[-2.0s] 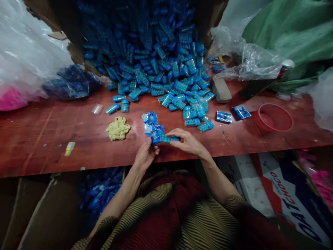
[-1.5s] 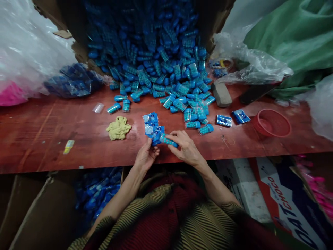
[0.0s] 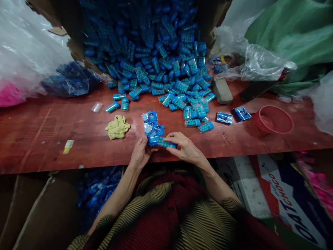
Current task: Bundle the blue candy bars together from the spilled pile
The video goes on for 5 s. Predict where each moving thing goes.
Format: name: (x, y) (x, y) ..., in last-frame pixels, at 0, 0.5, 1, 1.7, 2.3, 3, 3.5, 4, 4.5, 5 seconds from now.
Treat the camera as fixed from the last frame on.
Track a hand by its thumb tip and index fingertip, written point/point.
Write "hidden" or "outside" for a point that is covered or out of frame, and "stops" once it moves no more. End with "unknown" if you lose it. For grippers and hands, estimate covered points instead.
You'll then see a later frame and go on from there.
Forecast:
blue candy bottle: (167, 143) (163, 142) (162, 142) (163, 143) (163, 142) (162, 141) (161, 141) stops
left hand: (149, 135)/(151, 136) (157, 137)/(156, 137) (158, 135)/(160, 131) (164, 139)/(166, 133) (164, 140)/(167, 136) (165, 136)/(167, 136) (165, 138)/(166, 136) stops
right hand: (167, 147)/(161, 141) (163, 146)/(157, 137) (163, 147)/(164, 126) (164, 155)/(159, 126) (166, 154)/(159, 126) (165, 154)/(158, 126) (165, 152)/(158, 126) (167, 151)/(158, 129) (165, 150)/(158, 127) (164, 150)/(159, 127)

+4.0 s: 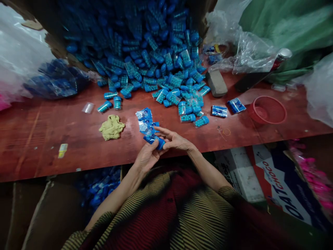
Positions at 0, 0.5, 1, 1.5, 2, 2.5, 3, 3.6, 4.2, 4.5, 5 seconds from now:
blue candy bottle: (156, 141) (155, 140) (154, 140) (153, 140) (152, 140) (152, 136) (152, 139) (150, 137) (148, 142) (148, 143) (100, 170)
blue printed label sleeve: (151, 139) (150, 138) (149, 138) (148, 138) (148, 139) (149, 134) (149, 137) (148, 137) (149, 141) (150, 142) (102, 170)
left hand: (159, 138)/(160, 136) (159, 139)/(161, 136) (159, 139)/(160, 135) (159, 139)/(159, 135) (157, 139)/(157, 135) (156, 139)/(157, 137) (155, 140)/(155, 135) (149, 137)/(151, 136) (150, 137)/(150, 135) (149, 139)/(151, 137) (107, 169)/(107, 161)
right hand: (162, 150)/(152, 128) (160, 148)/(153, 126) (159, 149)/(153, 126) (158, 148)/(152, 128) (158, 147)/(152, 128) (158, 142)/(154, 126) (157, 143)/(156, 125) (156, 142)/(154, 130) (154, 143)/(153, 133) (154, 141)/(154, 134) (153, 137)/(150, 135)

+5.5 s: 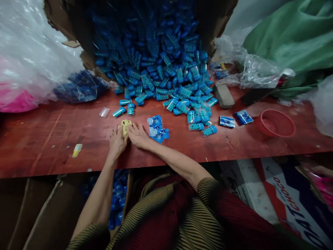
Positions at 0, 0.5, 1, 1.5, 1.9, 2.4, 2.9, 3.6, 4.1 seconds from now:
blue candy bottle: (210, 131) (210, 131) (210, 131) (210, 131) (210, 131) (210, 131) (209, 130) (190, 138) (178, 145)
blue printed label sleeve: (158, 138) (158, 138) (156, 141) (157, 136) (158, 137) (165, 134) (161, 141) (161, 143) (162, 145)
crumpled yellow cloth: (125, 128) (132, 133) (129, 136) stops
left hand: (128, 134)/(123, 125) (132, 139)/(126, 132) (161, 138)/(159, 137) (162, 133)/(159, 135) (164, 135)/(160, 136) (168, 132)/(165, 134) (159, 135)/(160, 141) (156, 138)/(160, 145) (154, 139)/(160, 145)
right hand: (131, 135)/(126, 129) (164, 138)/(163, 137) (163, 139)/(162, 134) (163, 135)/(166, 140) (163, 136)/(164, 139) (168, 130)/(170, 138) (205, 133)/(204, 127) (191, 141)/(191, 137) (179, 149)/(176, 144)

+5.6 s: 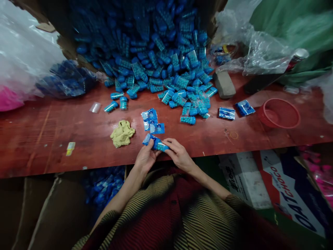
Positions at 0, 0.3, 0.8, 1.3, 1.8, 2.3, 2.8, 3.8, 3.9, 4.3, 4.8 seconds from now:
blue candy bottle: (160, 145) (160, 143) (159, 140) (161, 143) (160, 143) (148, 151) hidden hidden hidden hidden hidden
blue candy bottle: (188, 120) (188, 120) (188, 120) (188, 120) (188, 120) (188, 120) (188, 120) (183, 127) (181, 127) (177, 134) (177, 132)
blue printed label sleeve: (150, 141) (154, 140) (157, 139) (160, 143) (157, 142) (147, 150) hidden hidden hidden hidden hidden
left hand: (154, 139)/(155, 140) (158, 138)/(159, 136) (160, 141)/(162, 136) (164, 146)/(166, 140) (163, 145)/(166, 141) (152, 155)/(155, 151) (109, 164)/(109, 159) (184, 130)/(185, 126) (184, 131)/(183, 120) (180, 135)/(177, 125) (172, 136)/(168, 125)
right hand: (165, 150)/(159, 143) (164, 149)/(163, 138) (164, 152)/(162, 127) (167, 156)/(158, 128) (163, 151)/(161, 131) (158, 161)/(151, 143) (193, 120)/(195, 115) (180, 135)/(182, 118) (178, 140)/(181, 118) (175, 144)/(176, 125) (173, 138)/(177, 124)

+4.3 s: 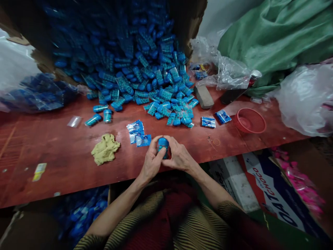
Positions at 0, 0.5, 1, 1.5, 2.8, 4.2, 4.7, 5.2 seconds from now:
blue candy bottle: (163, 147) (164, 144) (169, 133) (168, 138) (168, 138) (168, 138) (168, 138) hidden
blue printed label sleeve: (144, 140) (144, 140) (144, 140) (144, 140) (139, 148) (142, 151) stops
left hand: (166, 147)/(163, 137) (159, 148)/(155, 137) (130, 153)/(129, 147) unknown
right hand: (162, 157)/(161, 138) (160, 150)/(164, 135) (153, 143)/(153, 134) (98, 155)/(99, 142) (139, 146)/(140, 142) (144, 145)/(147, 150) (143, 145)/(145, 140) (160, 139)/(154, 134)

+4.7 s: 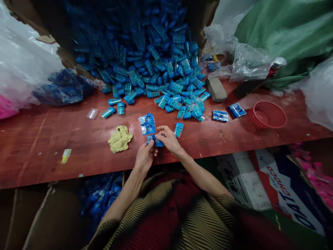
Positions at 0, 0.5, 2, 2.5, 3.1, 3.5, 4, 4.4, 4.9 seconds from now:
blue candy bottle: (179, 130) hidden (166, 138) (165, 139) (163, 141) (160, 142) (160, 143) (161, 144) (162, 145)
left hand: (155, 139)/(154, 141) (151, 138)/(151, 143) (148, 137)/(150, 142) (151, 136)/(151, 138) (155, 136)/(154, 138) (158, 141)/(158, 137) (161, 141)/(162, 139) (162, 145)/(164, 141) (165, 143)/(165, 141)
right hand: (155, 135)/(156, 130) (170, 131)/(165, 125) (169, 142)/(164, 134) (165, 145)/(162, 135) (164, 146)/(162, 137) (165, 146)/(162, 132) (165, 151)/(160, 131) (166, 159)/(160, 129) (168, 158)/(157, 130)

